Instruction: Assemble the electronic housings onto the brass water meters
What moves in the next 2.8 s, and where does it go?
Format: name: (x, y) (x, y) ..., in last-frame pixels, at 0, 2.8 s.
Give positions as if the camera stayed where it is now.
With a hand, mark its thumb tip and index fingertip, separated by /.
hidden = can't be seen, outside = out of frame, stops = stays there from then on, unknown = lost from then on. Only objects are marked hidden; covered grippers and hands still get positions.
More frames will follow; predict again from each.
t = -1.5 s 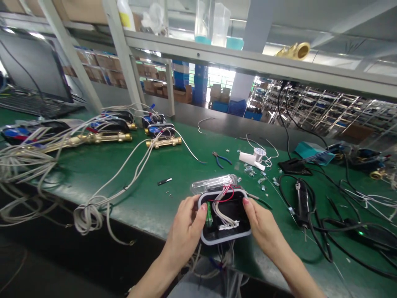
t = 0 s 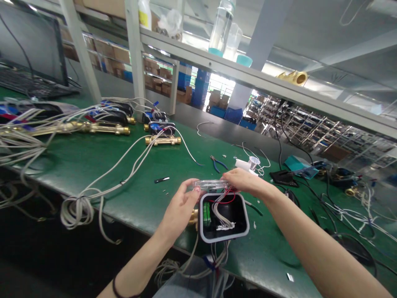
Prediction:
brass water meter with black housing: (223, 218) (230, 229)
clear housing cover with display board: (213, 185) (245, 256)
left hand: (201, 186)/(200, 183) (217, 242)/(224, 222)

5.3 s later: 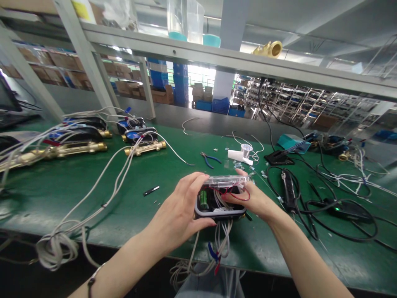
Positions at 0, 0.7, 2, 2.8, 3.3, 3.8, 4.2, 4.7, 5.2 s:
brass water meter with black housing: (220, 204) (220, 218) (230, 223) (230, 222) (221, 216) (224, 202) (223, 201) (222, 198) (220, 199)
clear housing cover with display board: (225, 181) (218, 194) (249, 246) (249, 242) (223, 189) (222, 173) stops
left hand: (211, 219)/(209, 176) (214, 234)/(208, 188) (226, 241)/(231, 223) (222, 240)/(234, 229) (211, 186)/(215, 191) (218, 230)/(220, 169) (213, 215)/(217, 164) (212, 214)/(216, 165) (213, 216)/(217, 168)

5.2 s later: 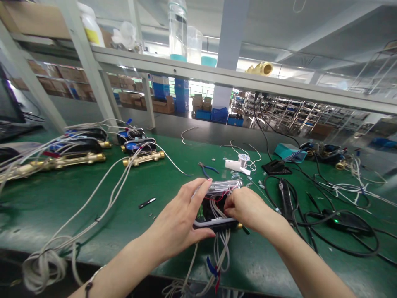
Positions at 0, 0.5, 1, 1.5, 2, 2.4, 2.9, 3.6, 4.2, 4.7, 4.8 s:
brass water meter with black housing: (216, 213) (215, 212) (217, 212) (217, 215) (217, 217) (217, 218) (203, 243) (206, 277) (213, 262) (208, 257) (208, 259)
clear housing cover with display board: (220, 187) (220, 185) (221, 185) (220, 192) (215, 200) (215, 203) (203, 227) (214, 285) stops
left hand: (209, 231)/(212, 182) (210, 229)/(212, 180) (211, 229)/(212, 179) (202, 237)/(206, 187) (201, 228)/(205, 204) (202, 231)/(207, 211) unknown
right hand: (231, 211)/(226, 217) (229, 212)/(222, 218) (236, 224)/(241, 180) (234, 220)/(236, 187) (234, 218)/(232, 202) (235, 221)/(230, 205) (234, 265)/(218, 243) (233, 231)/(221, 222) (221, 212)/(208, 234) (220, 225)/(212, 238) (214, 230)/(213, 245)

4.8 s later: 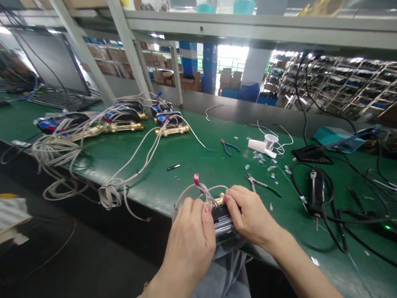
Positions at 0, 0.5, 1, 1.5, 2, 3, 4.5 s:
brass water meter with black housing: (218, 219) (218, 217) (221, 218) (216, 216) (212, 211) (222, 220) (216, 194)
clear housing cover with display board: (220, 238) (219, 233) (225, 234) (221, 236) (219, 241) (215, 251) (212, 211)
left hand: (208, 207)/(211, 217) (204, 206)/(210, 215) (204, 205)/(208, 216) (204, 205)/(209, 214) (205, 207)/(209, 213) (197, 253)/(200, 249) (171, 258)/(189, 241)
right hand: (227, 197)/(225, 210) (222, 196)/(224, 211) (237, 184)/(226, 204) (216, 190)/(221, 207) (216, 189)/(221, 207) (240, 236)/(229, 229) (239, 236)/(235, 221)

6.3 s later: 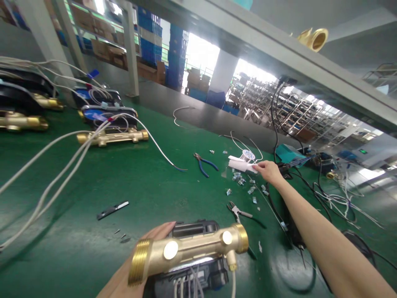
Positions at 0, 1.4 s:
white glue tube: (243, 165) (257, 155)
right hand: (254, 166)/(255, 165) (262, 152)/(258, 152)

